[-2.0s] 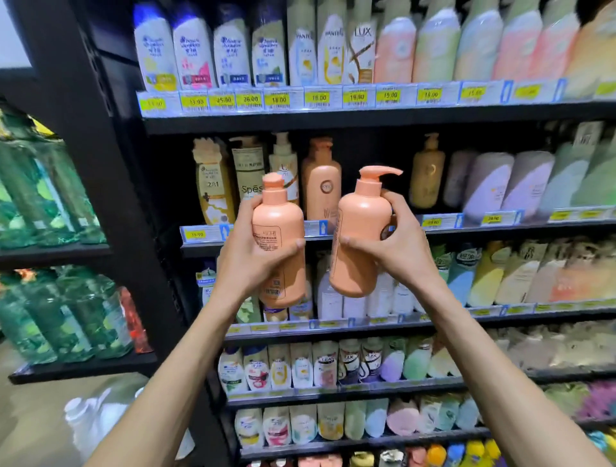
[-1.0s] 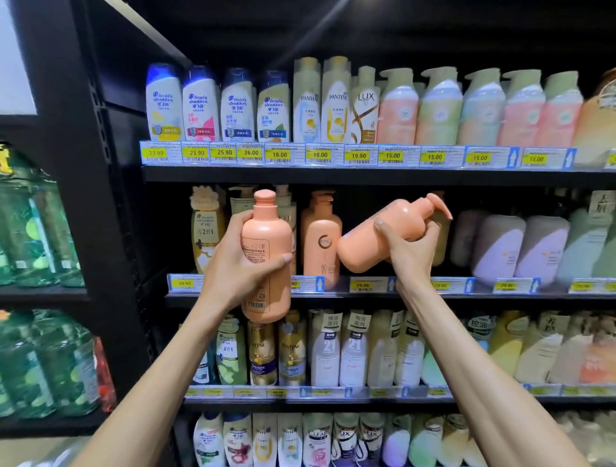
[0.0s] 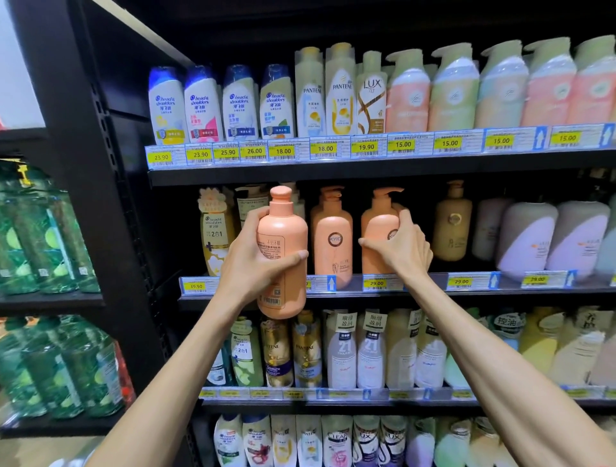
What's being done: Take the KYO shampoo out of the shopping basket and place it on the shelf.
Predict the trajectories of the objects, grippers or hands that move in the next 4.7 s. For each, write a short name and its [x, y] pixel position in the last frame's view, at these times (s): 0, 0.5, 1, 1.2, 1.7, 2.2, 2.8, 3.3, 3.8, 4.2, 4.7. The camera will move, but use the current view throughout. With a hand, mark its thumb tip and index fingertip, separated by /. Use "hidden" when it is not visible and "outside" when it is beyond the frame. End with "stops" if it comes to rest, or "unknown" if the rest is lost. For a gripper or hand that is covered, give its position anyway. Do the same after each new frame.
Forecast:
peach KYO pump bottle: [382, 239] [384, 240] [382, 241] [379, 240] [374, 234] [371, 226] stops
peach KYO pump bottle: [282, 257] [285, 260] [284, 266] [285, 269] [287, 278] [293, 280] [345, 292] [349, 301] [392, 245] [399, 224] [388, 230]
left hand: [306, 255]/[277, 213] [309, 257]/[280, 215] [307, 262]/[280, 220] [308, 266]/[282, 224] [310, 275]/[282, 233] [314, 276]/[288, 234] [346, 287]/[344, 231] [347, 287]/[354, 250] [314, 286]/[302, 260] [311, 294]/[298, 274] [311, 292]/[298, 273]
right hand: [359, 239]/[398, 221] [372, 249]/[401, 214] [387, 256]/[388, 235] [380, 254]/[384, 235] [369, 245]/[381, 229] [387, 237]/[403, 222] [365, 337]/[338, 324] [364, 350]/[336, 318] [378, 278]/[390, 255] [381, 254]/[398, 228] [375, 266]/[387, 239]

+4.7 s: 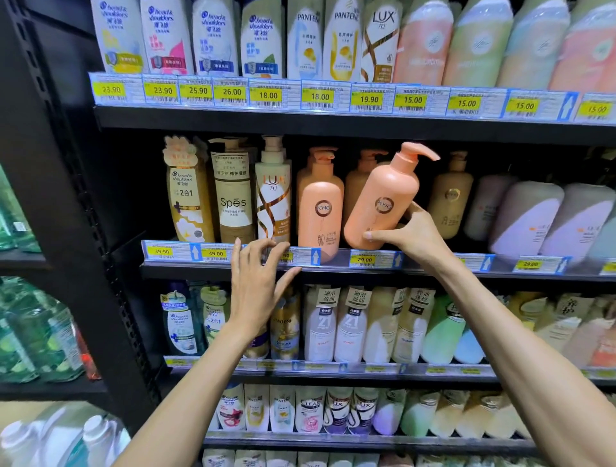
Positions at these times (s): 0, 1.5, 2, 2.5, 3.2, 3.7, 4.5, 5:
peach KYO pump bottle: [383, 201] [366, 209] stops
left hand: [292, 264]/[279, 243] [292, 263]/[279, 242] [284, 263]/[279, 244] [283, 283]/[281, 251] [328, 444]/[319, 390] outside outside outside
right hand: [366, 241]/[380, 212] [360, 245]/[378, 219] [364, 245]/[379, 227] [389, 289]/[394, 258] [417, 458]/[409, 400] outside outside outside

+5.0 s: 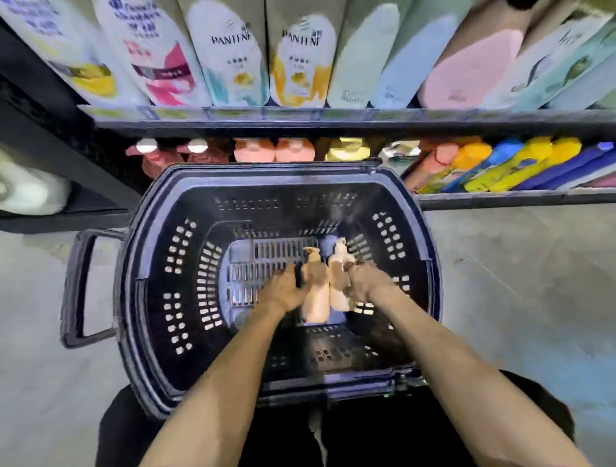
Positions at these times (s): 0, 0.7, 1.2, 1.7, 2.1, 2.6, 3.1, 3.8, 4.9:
beige KYO pump bottle: [342, 277] [341, 278] [341, 278] [337, 279] [346, 272] outside hidden hidden hidden
beige KYO pump bottle: [315, 288] [315, 289] [283, 284] [278, 293] [275, 285] [232, 430] hidden hidden hidden
left hand: [313, 283]/[296, 272] [330, 279]/[315, 273] [294, 279]/[279, 270] [292, 287]/[273, 272] [289, 279]/[265, 262] [345, 413]/[191, 253] unknown
right hand: [346, 288]/[352, 273] [351, 267]/[351, 249] [333, 277]/[350, 259] [322, 279]/[347, 269] [329, 276]/[348, 256] [528, 288]/[521, 211] unknown

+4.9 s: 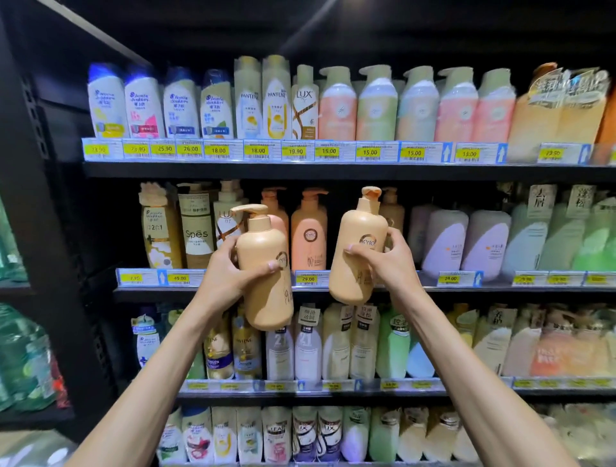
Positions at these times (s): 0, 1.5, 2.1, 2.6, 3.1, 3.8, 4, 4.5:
beige KYO pump bottle: [358, 250] [355, 240] [355, 239] [351, 233] [351, 230] [352, 218] stops
beige KYO pump bottle: [265, 272] [273, 267] [282, 268] [288, 266] [291, 267] [329, 268] [336, 273] [353, 265]
left hand: [284, 267]/[261, 238] [285, 261]/[268, 235] [292, 263]/[276, 239] [297, 261]/[282, 236] [298, 262]/[285, 234] [330, 266]/[331, 231] [338, 273]/[336, 238] [325, 255]/[322, 240]
right hand: [347, 247]/[369, 231] [343, 240]/[365, 237] [348, 257]/[369, 240] [347, 250]/[368, 249] [346, 246]/[362, 250] [337, 308]/[329, 282] [341, 312]/[338, 282] [350, 293]/[350, 274]

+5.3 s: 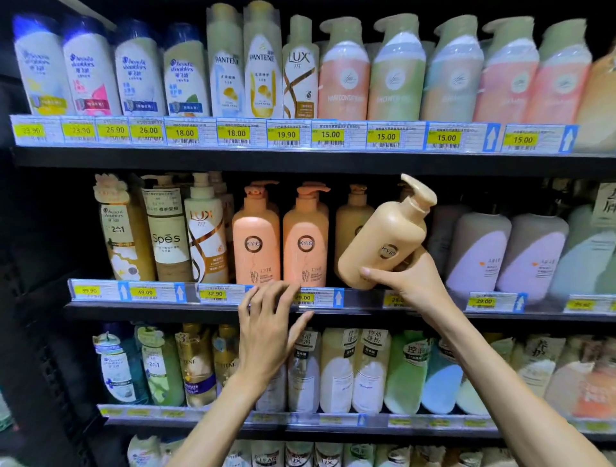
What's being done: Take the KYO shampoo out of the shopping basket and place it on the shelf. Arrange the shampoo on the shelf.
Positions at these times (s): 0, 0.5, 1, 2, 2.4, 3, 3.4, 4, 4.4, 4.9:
beige KYO pump bottle: [385, 240] [362, 252] [356, 250] [356, 249] [355, 248] [351, 245] stops
left hand: [305, 307]/[289, 284] [305, 308]/[289, 285] [304, 309]/[289, 286] [312, 261]/[295, 229] [319, 254]/[287, 215] [319, 256]/[290, 228] [319, 254]/[291, 231] [319, 252]/[290, 231] [318, 249]/[290, 229] [226, 238]/[207, 212]
right hand: [362, 274]/[376, 249] [357, 283]/[363, 260] [352, 276]/[367, 254] [346, 271]/[372, 242] [342, 269]/[373, 249] [340, 264]/[373, 245] [341, 261]/[380, 254] [341, 262]/[378, 256] [342, 262]/[380, 256] [352, 238]/[373, 208]

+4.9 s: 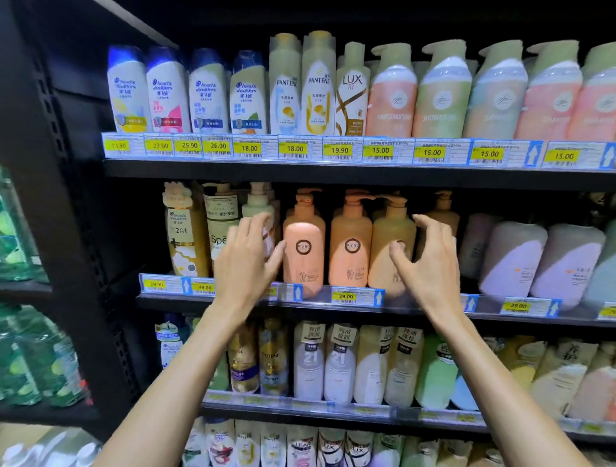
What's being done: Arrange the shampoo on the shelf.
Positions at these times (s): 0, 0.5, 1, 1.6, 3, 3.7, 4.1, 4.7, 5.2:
peach KYO pump bottle: [303, 247] [303, 247] [300, 247] [303, 246] [300, 244] [282, 240] stops
white and gold LUX pump bottle: [260, 226] [260, 226] [258, 236] [263, 237] [267, 236] [257, 242] stops
brown Spes pump bottle: [221, 223] [221, 223] [221, 223] [221, 223] [221, 223] [221, 223] [220, 233] [223, 232] [230, 234]
left hand: [280, 241]/[264, 218] [261, 235]/[240, 206] [266, 239]/[236, 217] [273, 236]/[240, 222] [270, 230]/[248, 216] [187, 230]/[169, 199] [192, 242]/[162, 225] [195, 239]/[169, 233] [204, 239]/[174, 231]
right hand: [395, 244]/[415, 217] [297, 244]/[319, 208] [287, 249]/[319, 233] [292, 246]/[327, 237] [292, 246]/[326, 239] [243, 223]/[257, 202] [207, 220]/[236, 208] [211, 223]/[232, 221] [213, 226]/[240, 221]

